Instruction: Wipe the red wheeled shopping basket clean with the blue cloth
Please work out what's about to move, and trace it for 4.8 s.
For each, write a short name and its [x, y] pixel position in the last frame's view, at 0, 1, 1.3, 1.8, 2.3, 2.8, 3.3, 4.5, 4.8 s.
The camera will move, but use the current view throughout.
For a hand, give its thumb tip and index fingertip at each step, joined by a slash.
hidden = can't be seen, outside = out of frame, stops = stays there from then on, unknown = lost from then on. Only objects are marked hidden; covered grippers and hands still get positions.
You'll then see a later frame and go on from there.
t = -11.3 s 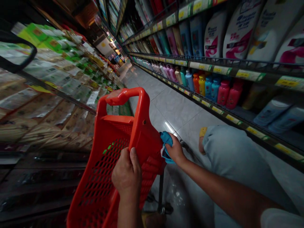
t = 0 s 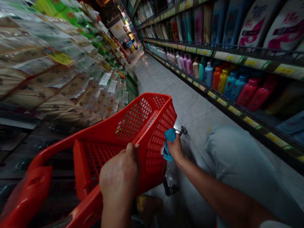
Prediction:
red wheeled shopping basket: [121, 146] [122, 149] [122, 146] [123, 147] [123, 147] [121, 151] [122, 160] [119, 164] [113, 170]
blue cloth: hidden [174, 147] [167, 144] [171, 142] [156, 142] [171, 145] [176, 130] [188, 137] [185, 154]
left hand: [133, 150]/[131, 157] [134, 150]/[132, 157] [134, 149]/[131, 156] [135, 147]/[132, 156] [133, 153]/[130, 161] [131, 157]/[128, 165] [129, 164]/[126, 172] [162, 140]/[160, 148] [159, 150]/[157, 156]

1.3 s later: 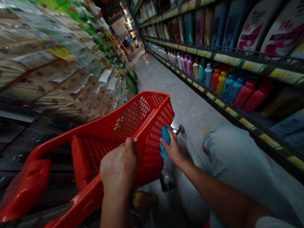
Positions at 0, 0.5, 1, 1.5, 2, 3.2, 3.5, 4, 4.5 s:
red wheeled shopping basket: [121, 141] [122, 141] [122, 141] [120, 145] [120, 153] [118, 157] [112, 163] [122, 151] [119, 151]
blue cloth: [165, 141] [168, 139] [154, 138] [169, 142] [174, 128] [185, 135] [182, 151] [199, 137] [196, 143]
left hand: [133, 143]/[130, 150] [134, 142]/[130, 150] [132, 147]/[128, 155] [130, 151]/[126, 159] [127, 158]/[124, 165] [160, 136]/[158, 144] [157, 144]/[155, 151] [149, 153]/[147, 162] [135, 167]/[136, 174]
right hand: [162, 139]/[166, 128] [167, 131]/[168, 124] [159, 143]/[153, 134] [166, 148]/[166, 138] [175, 127]/[179, 118] [184, 131]/[189, 124] [182, 146]/[187, 139] [197, 132]/[201, 125] [193, 137]/[194, 131]

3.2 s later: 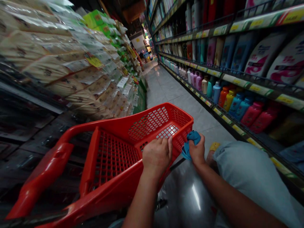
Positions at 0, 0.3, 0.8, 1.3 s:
red wheeled shopping basket: [131, 152] [126, 156] [135, 147] [133, 147]
blue cloth: [191, 143] [186, 159] [205, 147] [201, 152]
left hand: [170, 139]/[166, 146] [166, 146]/[163, 153] [158, 152]/[154, 161] [145, 163]/[144, 171]
right hand: [190, 140]/[196, 134] [187, 154]/[192, 148] [203, 142]/[207, 136] [199, 146]/[200, 140]

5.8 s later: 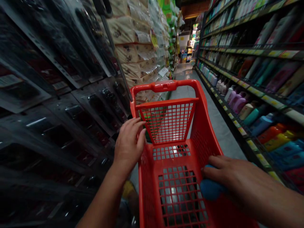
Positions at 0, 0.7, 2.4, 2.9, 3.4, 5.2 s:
red wheeled shopping basket: [175, 152] [170, 142] hidden [167, 147] [168, 151] [183, 171]
blue cloth: [211, 186] [180, 99] [154, 152] [171, 149] [175, 151] outside
left hand: [143, 129]/[145, 122] [137, 124]/[134, 108] unknown
right hand: [218, 175]/[205, 182] [182, 100]/[179, 97] [150, 153]/[148, 151] [167, 155]/[166, 150] [171, 156]/[168, 151] outside

